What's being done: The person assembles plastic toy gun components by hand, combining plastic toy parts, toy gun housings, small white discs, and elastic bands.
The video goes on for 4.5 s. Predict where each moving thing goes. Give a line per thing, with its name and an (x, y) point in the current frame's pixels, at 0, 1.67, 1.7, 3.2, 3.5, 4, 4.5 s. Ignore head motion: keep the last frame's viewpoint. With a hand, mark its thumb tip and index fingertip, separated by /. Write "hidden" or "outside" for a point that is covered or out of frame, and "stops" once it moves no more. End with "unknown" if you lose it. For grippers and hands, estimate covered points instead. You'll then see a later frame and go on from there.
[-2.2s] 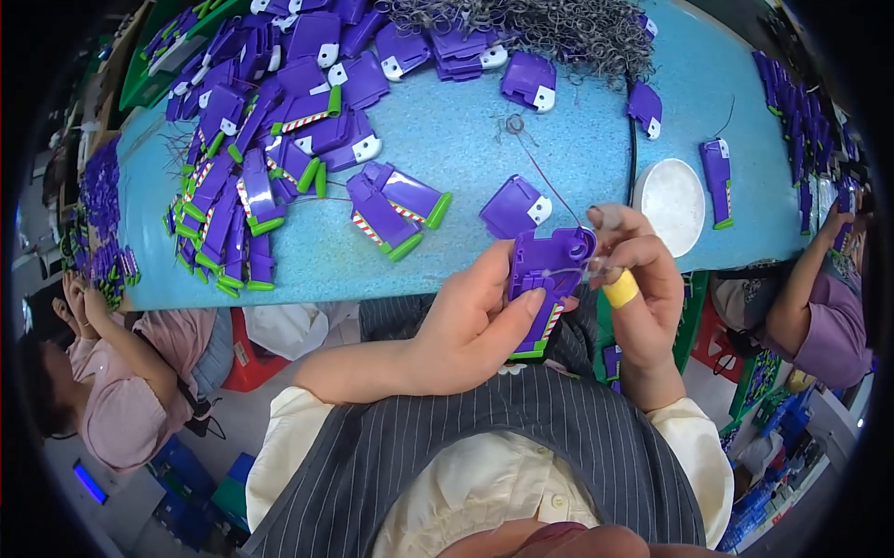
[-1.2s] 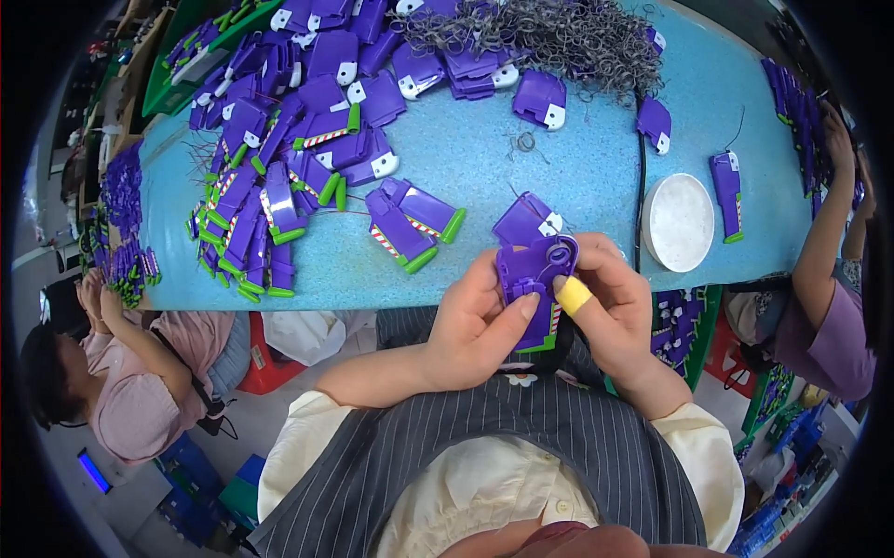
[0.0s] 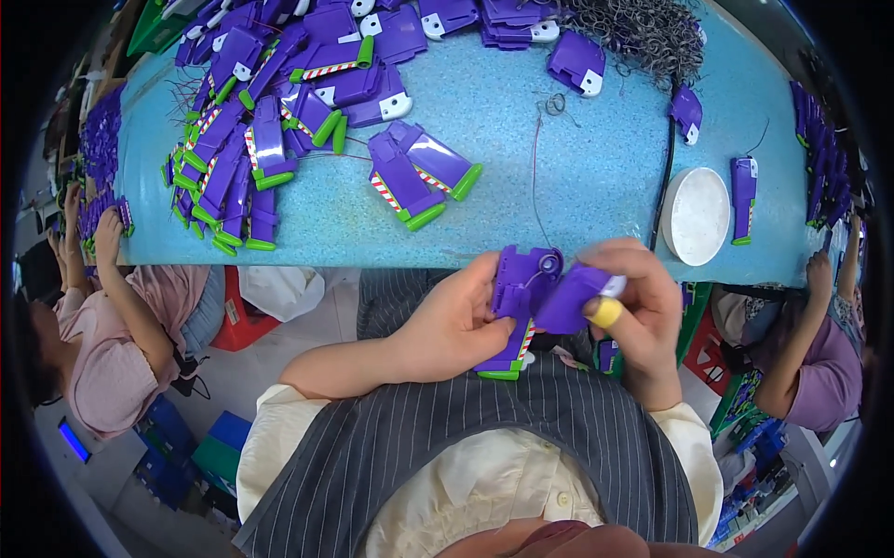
purple toy wing assembly with green tip: (517, 310) (519, 248) (515, 246) (776, 222) (753, 203) stops
purple cover with white corner: (576, 297) (505, 220) (501, 217) (792, 202) (757, 185) stops
purple housing half with round socket: hidden hidden hidden hidden hidden (516, 223) (366, 184)
purple cover with white corner: (576, 63) (576, 63) (576, 63) (593, 60) (596, 62) (528, 218) (562, 213)
left hand: (517, 323)/(536, 263) (508, 237)/(507, 211) (505, 235)/(506, 211) (556, 95)/(602, 74) (556, 71)/(599, 61) (474, 232)/(493, 163) (364, 198)/(377, 171)
right hand: (593, 299)/(596, 260) (536, 284)/(542, 276) (534, 280)/(539, 273) (788, 223)/(790, 215) (748, 200)/(762, 195) (518, 279)/(583, 163) (541, 249)/(577, 170)

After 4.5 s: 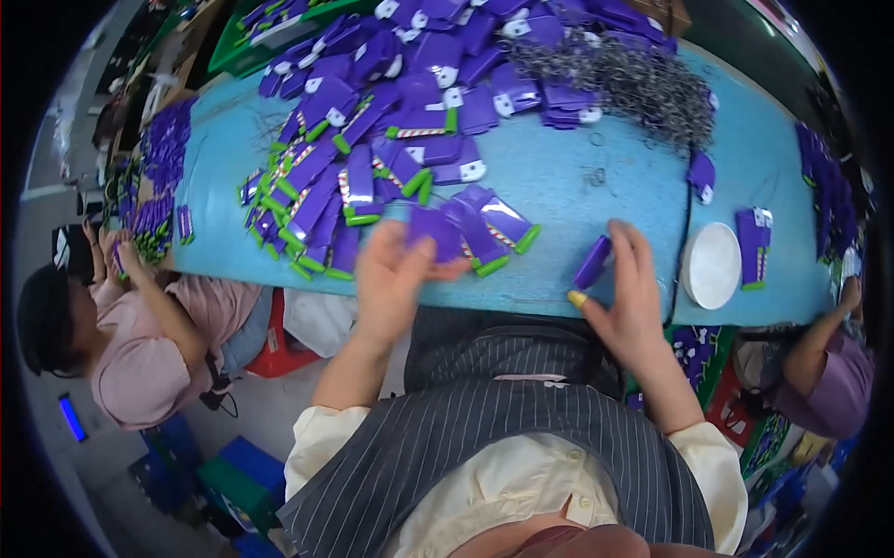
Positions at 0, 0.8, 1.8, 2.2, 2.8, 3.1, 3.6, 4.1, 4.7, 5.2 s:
purple striped wing with green tip: (506, 223) (548, 243) (565, 328) (560, 315) (561, 313) (565, 320) (559, 305) (544, 314) (525, 287) (502, 297)
purple housing half with round socket: (436, 233) (503, 191) (561, 282) (560, 285) (566, 293) (570, 301) (565, 292) (530, 257) (507, 246) (486, 246)
left hand: (435, 244)/(445, 223) (497, 206)/(514, 191) (557, 309)/(573, 273) (554, 310)/(567, 275) (557, 318)/(570, 281) (561, 325)/(573, 287) (559, 319)/(569, 284) (536, 285)/(548, 256) (509, 270)/(515, 233) (490, 268)/(500, 238)
right hand: (576, 294)/(605, 226) (582, 280)/(559, 260) (598, 296)/(608, 271) (602, 293)/(606, 272) (594, 289)/(609, 281) (607, 291)/(614, 290) (591, 278)/(600, 277) (625, 232)/(625, 208) (554, 260)/(556, 232) (600, 188)/(611, 178)

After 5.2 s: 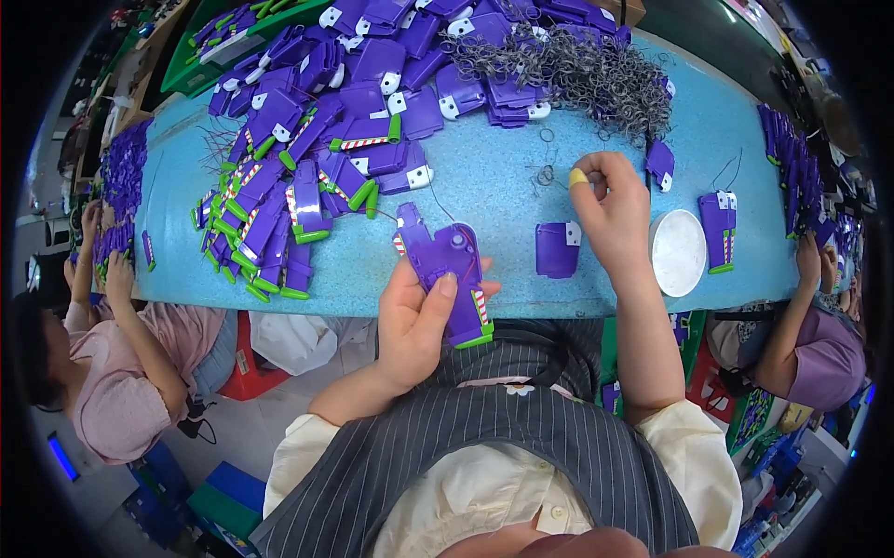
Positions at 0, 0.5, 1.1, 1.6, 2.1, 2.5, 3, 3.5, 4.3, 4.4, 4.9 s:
purple striped wing with green tip: (465, 307) (476, 255) (532, 236) (498, 269) (488, 267) (514, 292) (517, 271) (520, 329) (567, 320) (558, 316) (579, 366)
purple housing half with round socket: (447, 254) (456, 191) (542, 204) (506, 196) (489, 196) (506, 209) (506, 197) (511, 269) (576, 270) (569, 266) (591, 353)
coiled metal spring: (545, 176) (557, 164) (580, 236) (546, 239) (596, 191) (582, 211) (559, 223) (710, 263) (616, 278) (601, 280) (614, 348)
left hand: (452, 277)/(461, 245) (456, 208)/(458, 176) (534, 233)/(536, 199) (514, 214)/(524, 208) (498, 216)/(508, 201) (502, 227)/(524, 204) (504, 212)/(527, 207) (511, 297)/(520, 258) (569, 306)/(586, 264) (560, 304)/(579, 263) (568, 374)/(589, 353)
right hand: (564, 187)/(575, 175) (559, 180)/(554, 169) (597, 246)/(581, 238) (575, 249)/(573, 231) (629, 202)/(615, 191) (616, 220)/(603, 207) (587, 236)/(574, 234) (721, 299)/(722, 283) (631, 293)/(632, 277) (615, 292)/(612, 281) (638, 347)/(635, 332)

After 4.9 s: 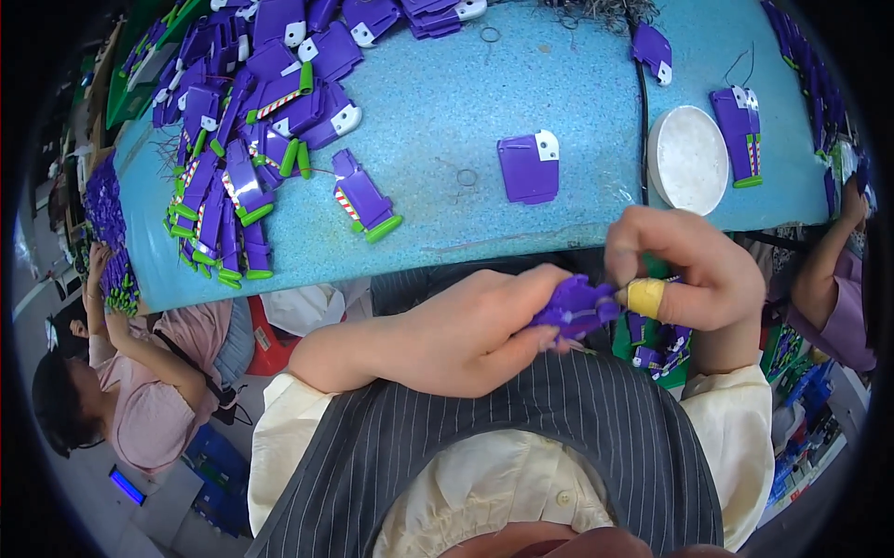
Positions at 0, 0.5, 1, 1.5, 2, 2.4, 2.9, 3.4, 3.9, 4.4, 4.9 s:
purple striped wing with green tip: (564, 321) (466, 297) (507, 328) (526, 321) (528, 303) (529, 301) (480, 221) (480, 231) (536, 256) (742, 142) (767, 149)
purple housing half with round socket: (580, 303) (454, 228) (521, 257) hidden hidden hidden hidden hidden hidden hidden hidden
purple cover with white corner: (529, 166) (584, 169) (621, 277) (541, 265) (553, 239) (540, 246) (425, 172) (433, 177) (543, 244) (736, 103) (761, 111)
purple cover with white corner: hidden hidden hidden hidden hidden hidden hidden hidden hidden (332, 40) (512, 144)
coiled metal spring: (606, 300) (472, 210) (544, 242) hidden hidden hidden hidden hidden hidden hidden hidden
left hand: (550, 333)/(578, 303) (460, 265)/(477, 220) (513, 297)/(529, 243) (525, 315)/(551, 255) (533, 261)/(546, 234) (524, 256)/(541, 237) (415, 198)/(420, 167) (429, 213)/(433, 176) (540, 276)/(522, 221) (328, 71)/(321, 41) (488, 225)/(483, 159)
right hand: (640, 296)/(635, 274) (577, 198)/(588, 163) (616, 296)/(632, 260) (561, 263)/(538, 221) (560, 241)/(569, 205) (554, 246)/(583, 232) (539, 264)/(530, 240) (503, 234)/(501, 231) (556, 270)/(552, 247) (756, 130)/(767, 116) (510, 221)/(526, 119)

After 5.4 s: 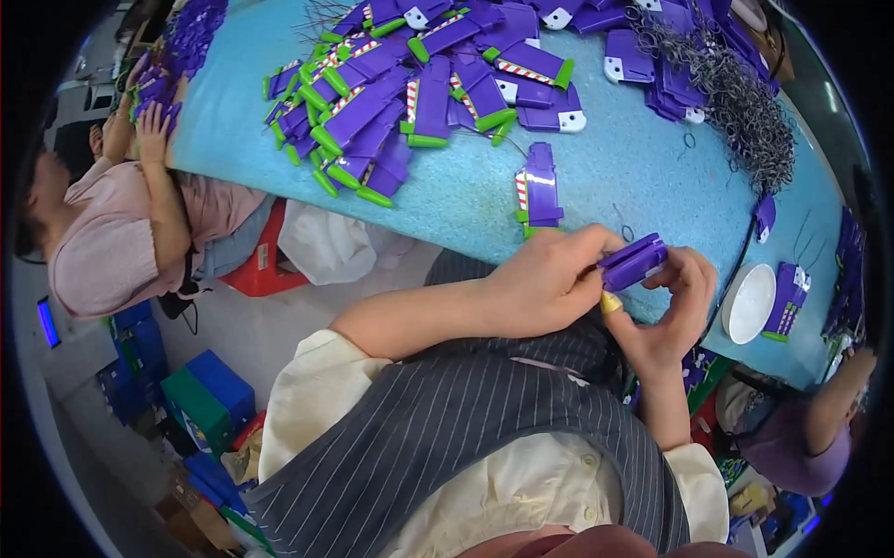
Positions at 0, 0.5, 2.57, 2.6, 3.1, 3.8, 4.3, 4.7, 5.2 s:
purple striped wing with green tip: (539, 190) (539, 190) (631, 343) (630, 341) (640, 338) (642, 324) (619, 300) (604, 324) (567, 325)
purple cover with white corner: (634, 261) (705, 226) stops
purple housing half with round socket: (630, 257) hidden (649, 280) (647, 275) (659, 287) (659, 316) (638, 282) (608, 263) (587, 284)
left hand: (596, 274)/(616, 252) (553, 97)/(548, 75) (632, 301)/(652, 276) (632, 301)/(652, 275) (642, 313)/(665, 288) (631, 334)/(658, 308) (609, 300)/(626, 264) (608, 301)/(620, 265) (571, 301)/(589, 277)
right hand: (616, 294)/(674, 253) (552, 275)/(571, 203) (673, 315)/(707, 294) (671, 313)/(703, 290) (678, 313)/(708, 303) (687, 309)/(693, 295) (635, 305)/(647, 261) (620, 297)/(624, 264) (629, 298)/(619, 290)

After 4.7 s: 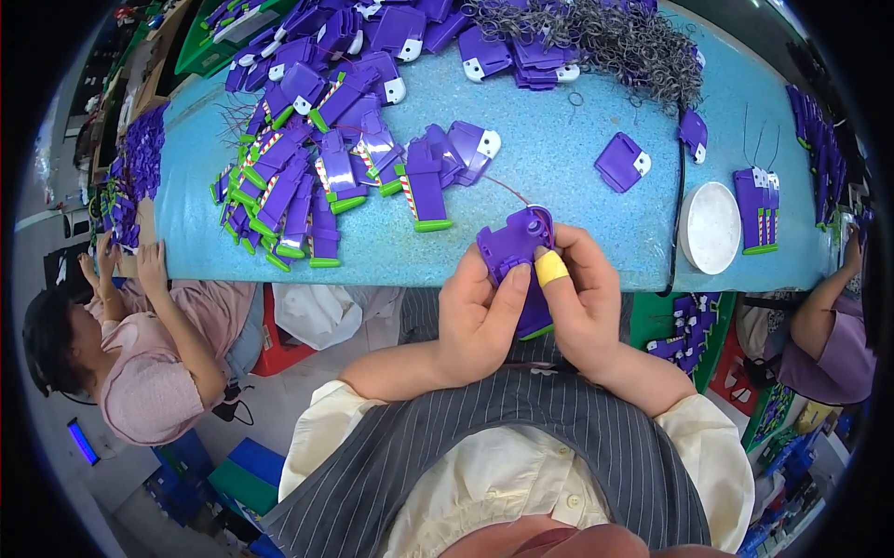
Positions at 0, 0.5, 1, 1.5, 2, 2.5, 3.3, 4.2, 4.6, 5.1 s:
purple striped wing with green tip: (529, 300) (498, 314) (471, 267) (550, 249) (579, 318) (574, 337) (542, 295) (533, 332) (548, 356) (550, 342)
purple cover with white corner: (622, 163) (622, 163) (622, 163) (622, 163) (622, 163) (622, 163) (622, 163) (642, 217) (569, 301) (572, 291)
purple housing half with round socket: (515, 241) (508, 268) (447, 208) (548, 197) (598, 257) (599, 302) (549, 246) (530, 270) hidden hidden
coiled metal spring: (538, 217) (538, 217) (534, 227) (736, 230) (676, 273) (626, 300) (570, 233) (548, 257) hidden hidden
left hand: (525, 277)/(528, 239) (497, 289)/(509, 261) (453, 227)/(458, 190) (546, 218)/(558, 186) (580, 296)/(599, 248) (575, 325)/(600, 294) (539, 280)/(549, 238) (534, 305)/(545, 269) (554, 345)/(574, 288) (559, 311)/(571, 287)
right hand: (543, 268)/(535, 236) (553, 266)/(544, 262) (553, 229)/(567, 228) (747, 247)/(751, 241) (679, 286)/(685, 279) (642, 307)/(651, 288) (565, 311)/(566, 258) (637, 230)/(653, 209) (587, 301)/(576, 269) (591, 278)/(603, 253)

